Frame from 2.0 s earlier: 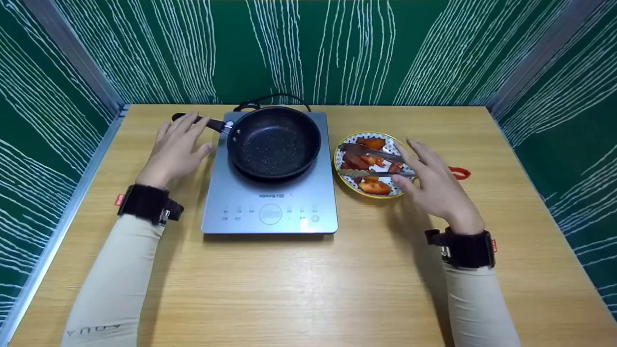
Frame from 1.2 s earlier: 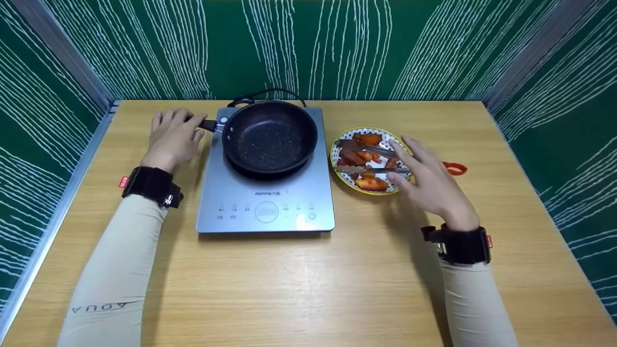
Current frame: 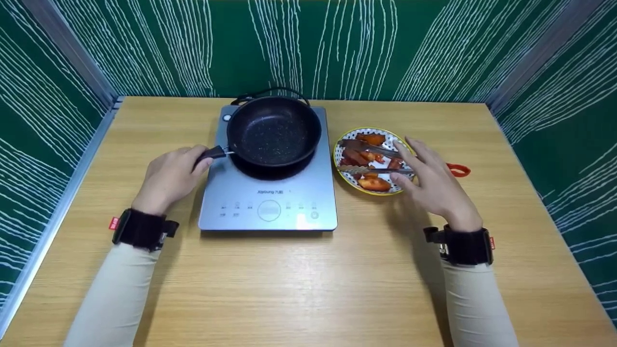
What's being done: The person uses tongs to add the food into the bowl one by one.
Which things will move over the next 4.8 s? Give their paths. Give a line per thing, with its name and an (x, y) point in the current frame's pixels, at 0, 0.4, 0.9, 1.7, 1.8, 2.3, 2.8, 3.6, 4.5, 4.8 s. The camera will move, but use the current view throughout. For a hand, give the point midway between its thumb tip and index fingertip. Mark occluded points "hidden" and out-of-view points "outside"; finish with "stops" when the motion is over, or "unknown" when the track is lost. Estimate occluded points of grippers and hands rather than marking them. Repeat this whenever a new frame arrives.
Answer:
metal tongs with red handle: (401, 162) (401, 162) (401, 162) (404, 163) (403, 163) (403, 163) (403, 166) (416, 166) (448, 184) (451, 186)
left hand: (223, 157) (228, 169) (233, 175) stops

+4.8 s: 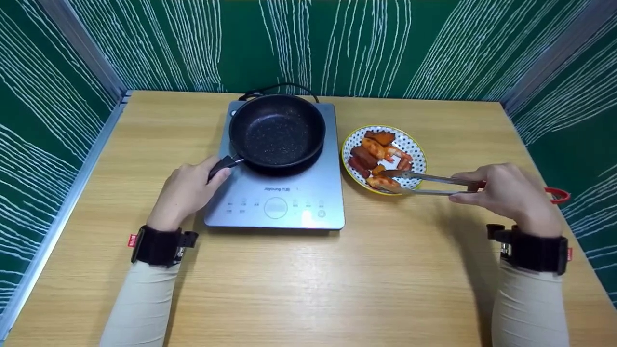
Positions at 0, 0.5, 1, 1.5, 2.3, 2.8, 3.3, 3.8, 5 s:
metal tongs with red handle: (464, 187) (460, 185) (458, 185) (461, 185) (463, 182) (461, 173) (433, 164) (387, 135) (324, 123)
orange chicken wing: (383, 182) (382, 179) (381, 176) (386, 177) (388, 170) (384, 153) (362, 138) (314, 113) (268, 118)
right hand: (462, 188) (458, 186) (454, 186) (458, 188) (462, 182) (460, 172) (434, 158) (388, 133) (327, 122)

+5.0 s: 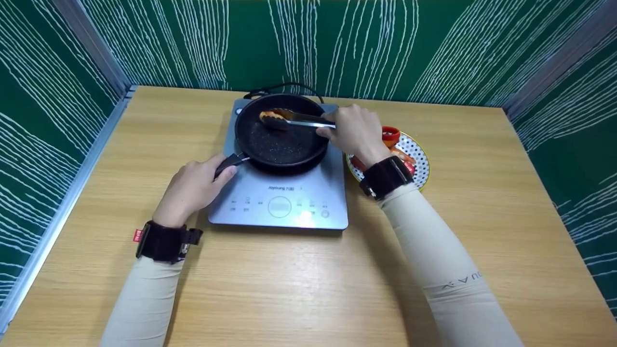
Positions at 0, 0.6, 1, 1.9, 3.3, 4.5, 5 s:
metal tongs with red handle: (330, 123) (336, 122) (337, 121) (399, 133) (433, 175) (431, 179) (440, 181)
right hand: (333, 123) (339, 123) (339, 120) (400, 130) (431, 173) (429, 181) (436, 181)

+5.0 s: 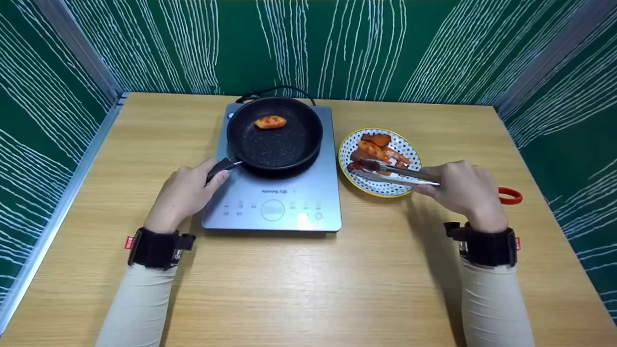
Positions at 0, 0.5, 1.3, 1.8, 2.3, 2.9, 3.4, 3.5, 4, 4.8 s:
metal tongs with red handle: (432, 180) (435, 179) (441, 176) (438, 167) (401, 147) (354, 139) (334, 141) (331, 139) (322, 138) (321, 140)
dark red sausage piece: (358, 169) (358, 164) (361, 158) (352, 139) (316, 122) (274, 124) (264, 129) (261, 128) (257, 128) (256, 131)
right hand: (427, 180) (430, 180) (437, 176) (432, 163) (402, 145) (354, 139) (336, 139) (333, 138) (325, 134) (322, 137)

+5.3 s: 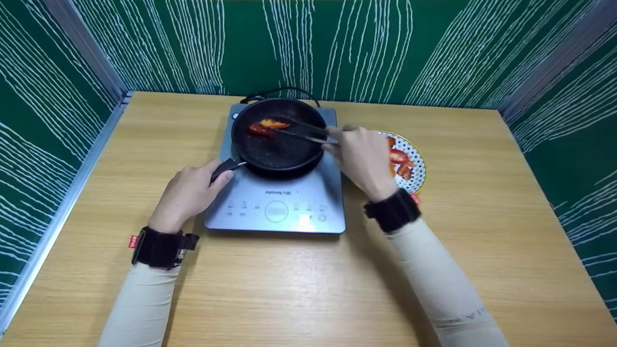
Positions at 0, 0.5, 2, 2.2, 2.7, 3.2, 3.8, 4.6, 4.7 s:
metal tongs with red handle: (339, 140) (413, 150) (437, 173) (437, 175) (438, 175) (436, 172) (438, 172) (443, 168) (442, 167)
brown rectangular meat piece: (370, 163) (370, 163) (370, 163) (370, 163) (370, 163) (367, 161) (367, 157) (368, 149) (367, 146)
right hand: (339, 136) (413, 145) (433, 173) (433, 174) (434, 175) (432, 173) (434, 170) (436, 164) (437, 163)

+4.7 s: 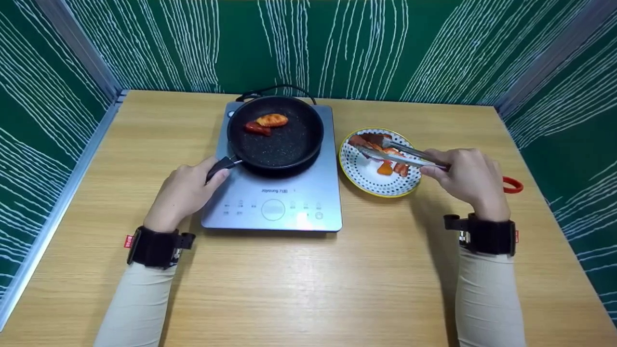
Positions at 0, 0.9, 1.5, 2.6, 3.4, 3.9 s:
metal tongs with red handle: (439, 164) (390, 126) (355, 120) (357, 119) (400, 126) (431, 148)
brown rectangular meat piece: (363, 144) (305, 120) (290, 130) stops
right hand: (434, 159) (384, 126) (355, 121) (358, 117) (397, 123) (431, 143)

